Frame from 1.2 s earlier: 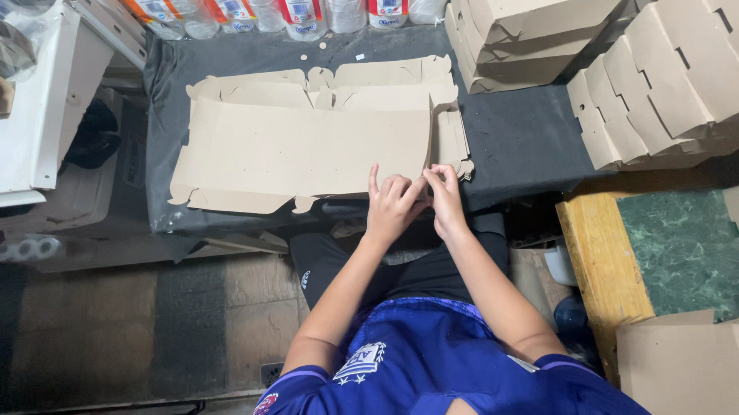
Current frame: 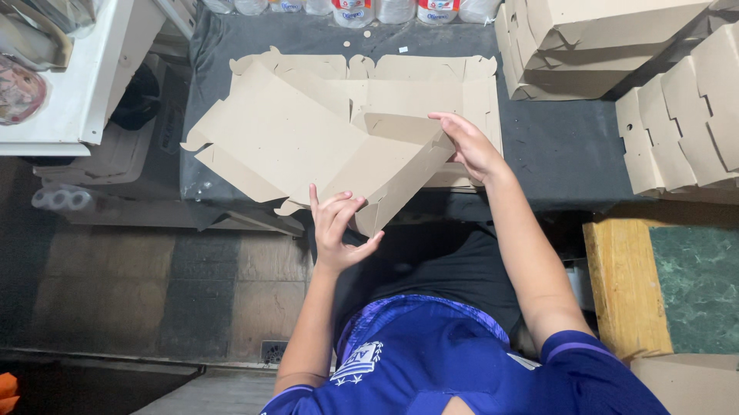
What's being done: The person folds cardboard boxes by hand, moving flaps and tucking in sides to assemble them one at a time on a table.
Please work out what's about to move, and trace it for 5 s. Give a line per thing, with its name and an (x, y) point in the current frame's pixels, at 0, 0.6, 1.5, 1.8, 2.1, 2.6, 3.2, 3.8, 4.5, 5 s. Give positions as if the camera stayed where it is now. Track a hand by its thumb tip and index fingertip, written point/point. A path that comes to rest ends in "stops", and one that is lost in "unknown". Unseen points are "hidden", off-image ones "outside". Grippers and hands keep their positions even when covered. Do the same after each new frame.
brown cardboard box being folded: (323, 153) (322, 152) (328, 146) (333, 143) (345, 144) (384, 158) (393, 140) (388, 138) (404, 155) (409, 156)
left hand: (384, 229)/(364, 200) (388, 226)/(368, 191) (373, 209)/(359, 177) (361, 195)/(333, 172) (367, 186)/(350, 165) (399, 187)/(388, 154) (400, 163)/(395, 147) (395, 165)/(378, 145) (416, 183)/(395, 149) (415, 193)/(399, 161)
right hand: (448, 117)/(432, 113) (445, 137)/(440, 122) (467, 120)/(457, 114) (484, 124)/(473, 119) (495, 133)/(484, 129) (513, 128)/(502, 129) (536, 122)/(528, 109) (531, 126)/(528, 116) (537, 107)/(522, 92) (531, 101)/(526, 73)

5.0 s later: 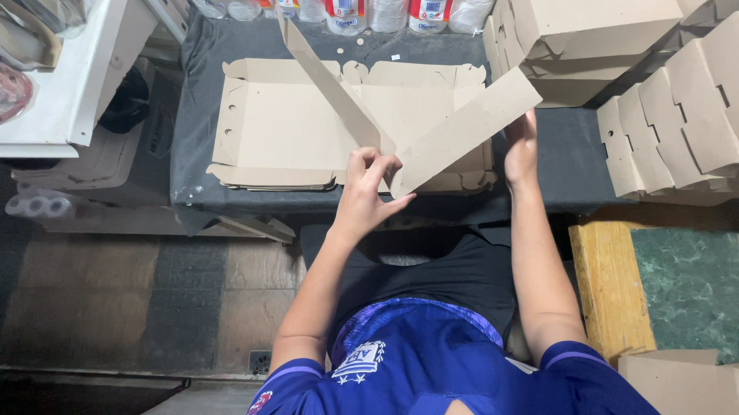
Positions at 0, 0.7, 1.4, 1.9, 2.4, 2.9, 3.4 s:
brown cardboard box being folded: (404, 159) (387, 122) (386, 96) (382, 96) (407, 130) (408, 139) (418, 148)
left hand: (410, 195)/(395, 163) (390, 171)/(358, 137) (324, 171)/(294, 145) (330, 170)/(322, 147) (367, 181)/(359, 181) (391, 187)/(388, 172) (397, 190)/(401, 147)
right hand: (521, 107)/(515, 80) (509, 121)/(522, 99) (444, 168)/(450, 133) (458, 164)/(493, 108) (426, 164)/(442, 112) (430, 162)/(438, 111) (423, 170)/(423, 151)

